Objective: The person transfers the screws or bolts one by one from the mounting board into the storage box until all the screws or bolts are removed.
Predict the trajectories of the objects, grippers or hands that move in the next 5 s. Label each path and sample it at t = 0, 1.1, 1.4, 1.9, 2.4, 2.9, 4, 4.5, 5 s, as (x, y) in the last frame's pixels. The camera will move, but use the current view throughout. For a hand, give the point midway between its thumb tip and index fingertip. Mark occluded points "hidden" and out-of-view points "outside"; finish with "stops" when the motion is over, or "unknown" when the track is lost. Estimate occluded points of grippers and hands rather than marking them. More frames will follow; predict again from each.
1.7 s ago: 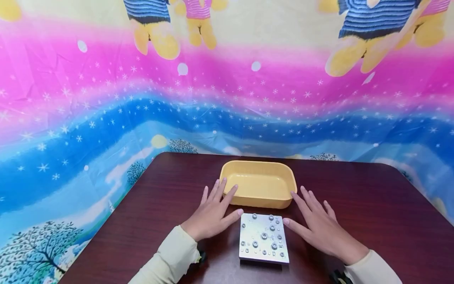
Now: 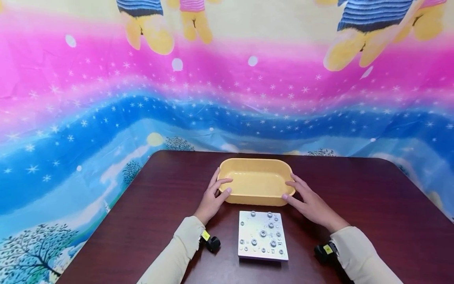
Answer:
small silver screw: (276, 219) (276, 219) (276, 219) hidden hidden hidden hidden hidden (266, 191)
left hand: (234, 185) (233, 194) stops
right hand: (287, 191) (289, 203) (286, 201) (281, 219) (281, 221) (279, 221) (282, 205) (279, 197) (273, 188)

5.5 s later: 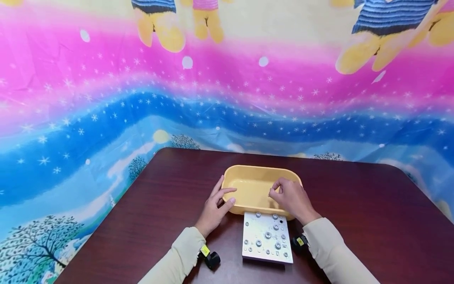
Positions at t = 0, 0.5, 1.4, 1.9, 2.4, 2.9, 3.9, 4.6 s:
right hand: (276, 192) (276, 193) (273, 183) (281, 199) (285, 232) (287, 235) (290, 237) (291, 238)

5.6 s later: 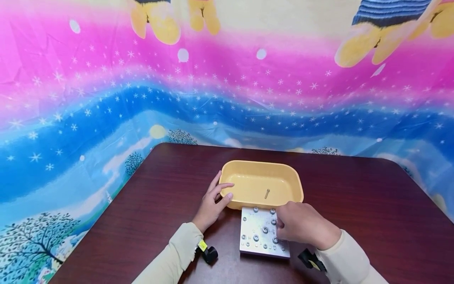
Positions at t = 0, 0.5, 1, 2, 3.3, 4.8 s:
small silver screw: hidden hidden (279, 198) (270, 192) (267, 194) (260, 187)
right hand: (288, 231) (287, 212) (284, 196) (273, 189) (270, 190) (269, 187)

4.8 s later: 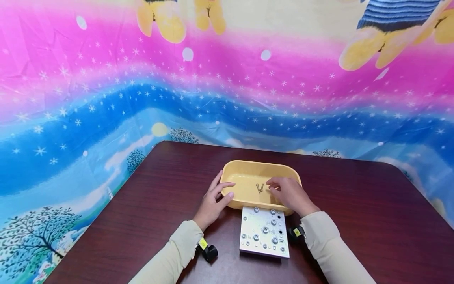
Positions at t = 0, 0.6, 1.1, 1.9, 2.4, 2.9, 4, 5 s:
right hand: (270, 188) (275, 184) (278, 214) (286, 249) stops

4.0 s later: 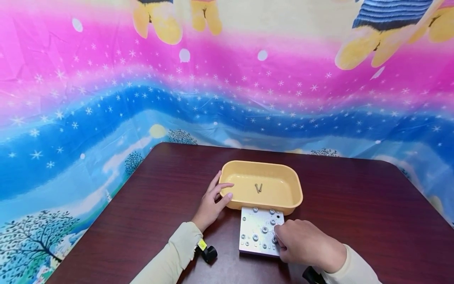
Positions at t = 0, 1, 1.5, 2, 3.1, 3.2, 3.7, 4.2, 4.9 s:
small silver screw: hidden hidden hidden hidden (284, 211) (281, 203) (274, 192) (270, 189) (266, 191)
right hand: (288, 250) (286, 251) (286, 250) (290, 242) (292, 208) (288, 204) (275, 189) (271, 186) (268, 187)

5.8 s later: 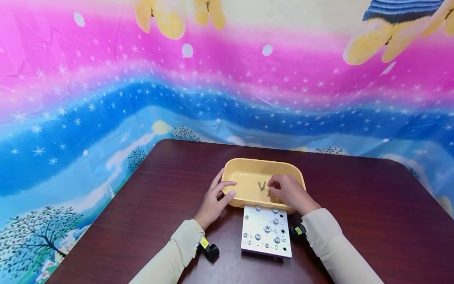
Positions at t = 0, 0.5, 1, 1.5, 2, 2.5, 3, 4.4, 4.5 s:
right hand: (271, 188) (272, 187) (271, 186) (272, 184) (272, 181) (268, 196) (267, 220) (269, 235) (269, 235)

